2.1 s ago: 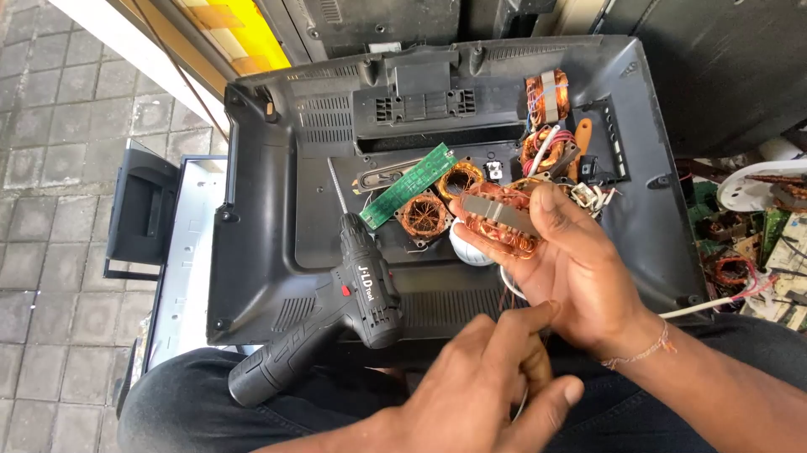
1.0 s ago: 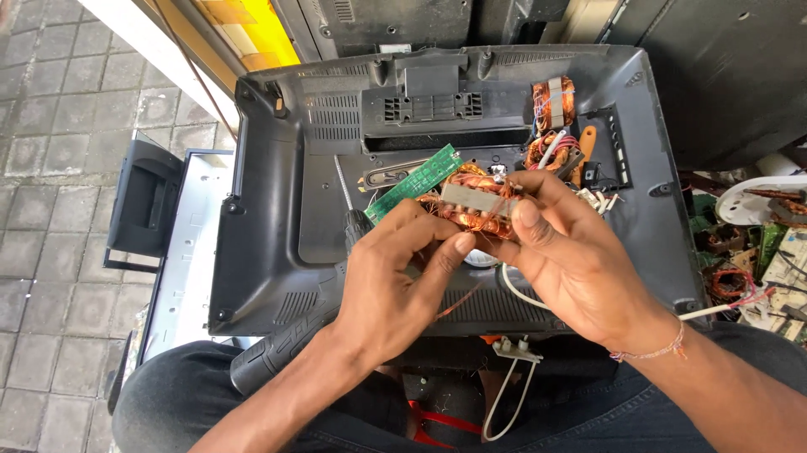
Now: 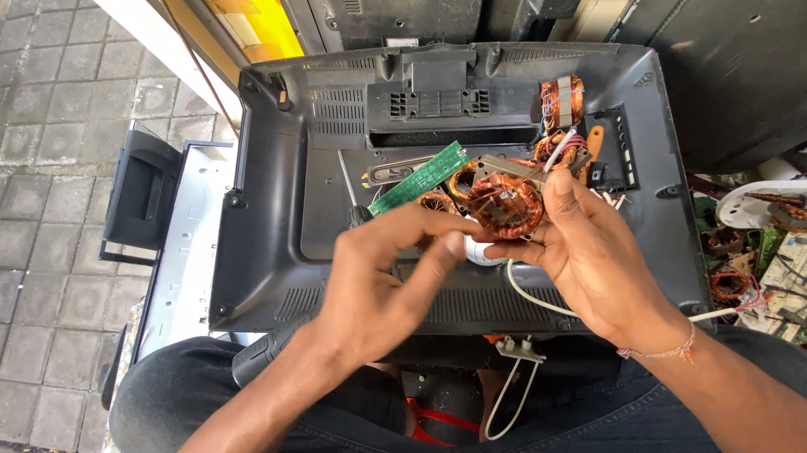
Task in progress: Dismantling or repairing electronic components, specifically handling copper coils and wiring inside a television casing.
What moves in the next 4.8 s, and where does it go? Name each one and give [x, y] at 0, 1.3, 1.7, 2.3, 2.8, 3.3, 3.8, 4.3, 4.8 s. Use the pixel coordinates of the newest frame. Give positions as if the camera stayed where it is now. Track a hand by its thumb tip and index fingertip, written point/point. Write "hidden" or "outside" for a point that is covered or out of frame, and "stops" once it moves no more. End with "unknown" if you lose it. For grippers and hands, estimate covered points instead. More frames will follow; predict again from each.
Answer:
copper-wound motor stator with grey steel core: [507, 201] [473, 232] [471, 231] [472, 230] [487, 212] [484, 211] [473, 219] [479, 224] [490, 215]
left hand: [461, 238]/[477, 229] [440, 208]/[441, 217] [444, 213]/[443, 220] [437, 224]/[443, 237] [404, 192]/[408, 211] [445, 237]/[406, 260] [456, 217]/[441, 203] [427, 205]/[443, 216] [445, 220]/[451, 189]
right hand: [558, 177]/[490, 179] [500, 215]/[504, 242] [499, 214]/[509, 242] [504, 210]/[495, 233] [523, 188]/[503, 210] [520, 188]/[500, 213] [508, 205]/[498, 220] [518, 198]/[472, 203] [530, 192]/[494, 204]

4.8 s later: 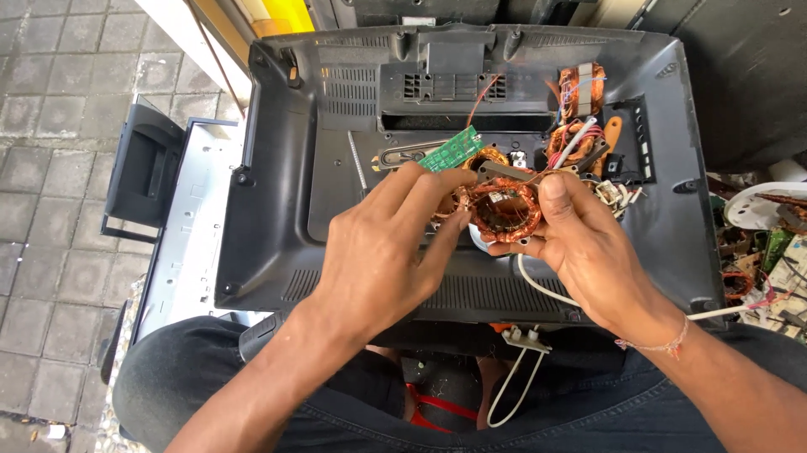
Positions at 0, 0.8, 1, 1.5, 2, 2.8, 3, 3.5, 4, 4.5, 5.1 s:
copper-wound motor stator with grey steel core: [506, 206] [495, 214] [490, 218] [487, 212] [500, 206] [491, 216] [490, 217] [486, 219] [483, 214] [496, 204] [490, 216]
left hand: [461, 209]/[468, 177] [478, 218]/[473, 215] [468, 223]/[469, 225] [447, 200]/[454, 197] [435, 185]/[410, 162] [462, 205]/[468, 194] [445, 197]/[461, 199] [449, 228]/[454, 235] [446, 214]/[446, 232] [475, 204]/[456, 191] [455, 217]/[438, 238]
right hand: [548, 184]/[509, 195] [534, 201]/[517, 214] [525, 206]/[514, 219] [521, 201]/[514, 216] [540, 185]/[509, 194] [526, 200]/[516, 224] [525, 203]/[513, 224] [519, 205]/[512, 223] [521, 200]/[508, 223] [541, 187]/[513, 201] [526, 200]/[516, 223]

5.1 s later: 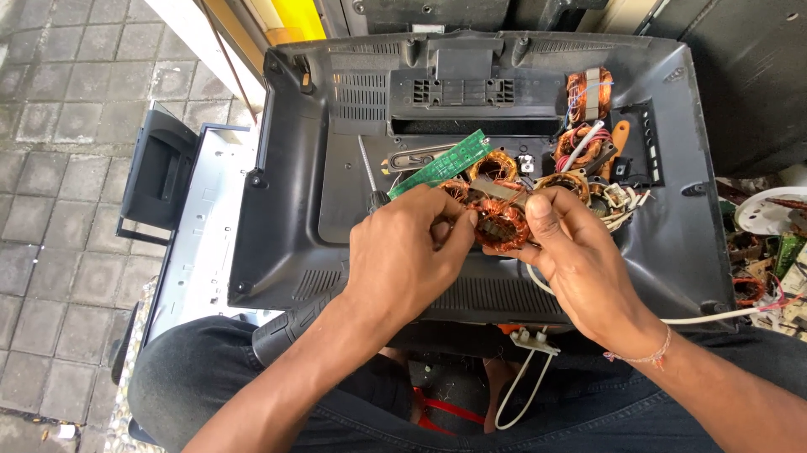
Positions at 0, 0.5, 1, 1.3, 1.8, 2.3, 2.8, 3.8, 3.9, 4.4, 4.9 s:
left hand: [464, 218]/[448, 239] [476, 213]/[472, 213] [508, 240]/[472, 248] [488, 221]/[479, 225] [455, 202]/[467, 202] [461, 187]/[477, 200] [497, 215]/[470, 194] [481, 222]/[473, 218] [475, 216]/[477, 211] [462, 197]/[459, 193] [478, 211]/[474, 208]
right hand: [535, 202]/[525, 225] [542, 197]/[518, 207] [535, 207]/[519, 225] [544, 198]/[516, 212] [537, 201]/[522, 206] [533, 204]/[523, 207] [537, 201]/[524, 208] [535, 199]/[521, 211] [537, 196]/[526, 213] [529, 199]/[514, 215] [542, 191]/[497, 203]

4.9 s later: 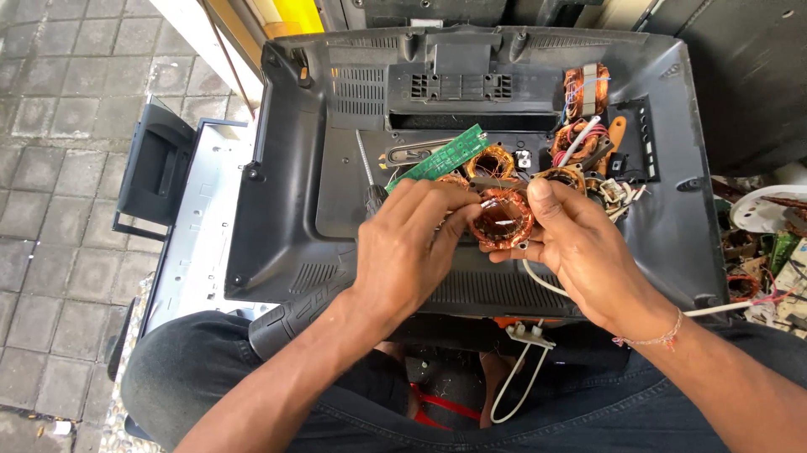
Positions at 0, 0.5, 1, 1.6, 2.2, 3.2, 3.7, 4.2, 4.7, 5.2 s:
copper-wound motor stator with grey steel core: [502, 218] [499, 225] [491, 237] [487, 235] [478, 253] [480, 260] [482, 258] [475, 260] [467, 257] [470, 252]
left hand: [473, 205]/[470, 202] [483, 234]/[480, 244] [479, 231]/[482, 236] [468, 241]/[478, 249] [458, 259]/[469, 253] [454, 269]/[467, 266] [467, 253]/[461, 255] [439, 257]/[458, 245] [451, 238]/[455, 238] [462, 247]/[460, 245]
right hand: [538, 185]/[493, 198] [527, 194]/[499, 216] [507, 213]/[501, 228] [476, 251]/[476, 236] [482, 251]/[484, 260] [484, 263]/[490, 276] [495, 238]/[483, 227] [479, 254]/[473, 231] [492, 234]/[477, 234] [479, 221]/[479, 219]

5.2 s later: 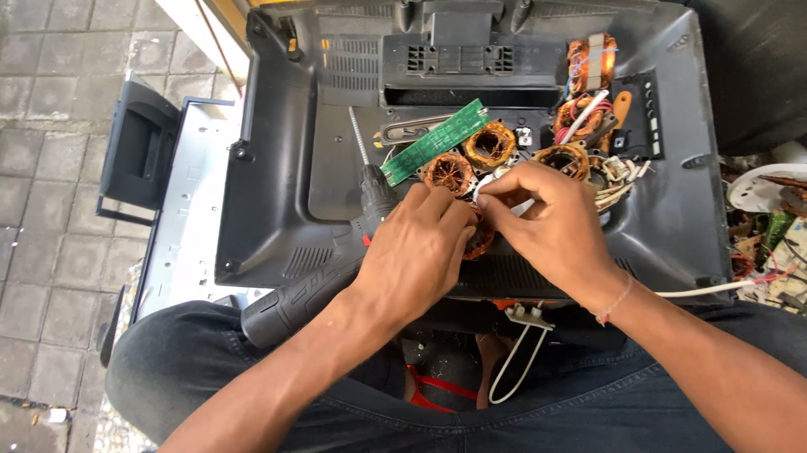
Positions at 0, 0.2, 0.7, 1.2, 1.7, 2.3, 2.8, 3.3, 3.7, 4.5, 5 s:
copper-wound motor stator with grey steel core: [473, 232] [478, 234] [475, 235] [467, 231] [466, 230] [464, 228] [468, 220] [468, 221] [469, 216] [462, 219] [449, 226]
left hand: [465, 227]/[463, 224] [472, 226]/[467, 222] [458, 209]/[457, 208] [461, 208]/[460, 209] [455, 207]/[457, 207] [449, 205]/[441, 208] [453, 214]/[447, 216] [463, 233]/[459, 227] [462, 238]/[460, 232] [466, 247]/[465, 239] [436, 206]/[447, 201]
right hand: [482, 199]/[482, 197] [483, 206]/[470, 197] [477, 238]/[472, 215] [489, 195]/[478, 199] [477, 207]/[467, 202] [491, 203]/[480, 203] [556, 146]/[558, 149] [569, 141]/[573, 135] [613, 118]/[620, 109] [480, 219]/[484, 208] [469, 233]/[460, 211]

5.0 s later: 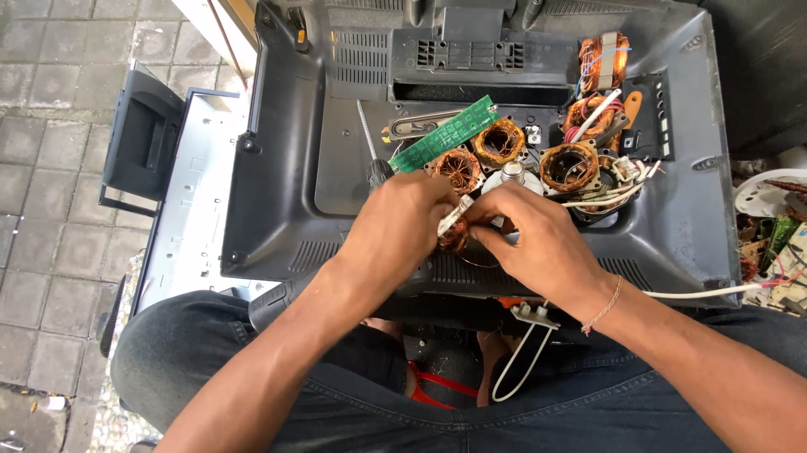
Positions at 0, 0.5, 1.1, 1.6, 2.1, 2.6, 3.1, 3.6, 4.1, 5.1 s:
copper-wound motor stator with grey steel core: [455, 224] [455, 230] [497, 205] [547, 187] [576, 161] [538, 180] [540, 181] [527, 182] [530, 159] [511, 187]
left hand: [442, 204]/[453, 199] [458, 161]/[462, 166] [497, 236]/[511, 126] [446, 167]/[440, 174] [489, 191]/[468, 66] [470, 178]/[489, 179] [417, 118]/[422, 114] [489, 189]/[496, 171] [454, 136]/[450, 146] [460, 145]/[459, 165]
right hand: [475, 232]/[467, 209] [478, 242]/[463, 197] [500, 236]/[514, 132] [550, 204]/[550, 122] [573, 170]/[569, 115] [529, 211]/[522, 147] [547, 181]/[534, 140] [530, 210]/[519, 154] [535, 182]/[545, 127] [521, 211]/[507, 146]

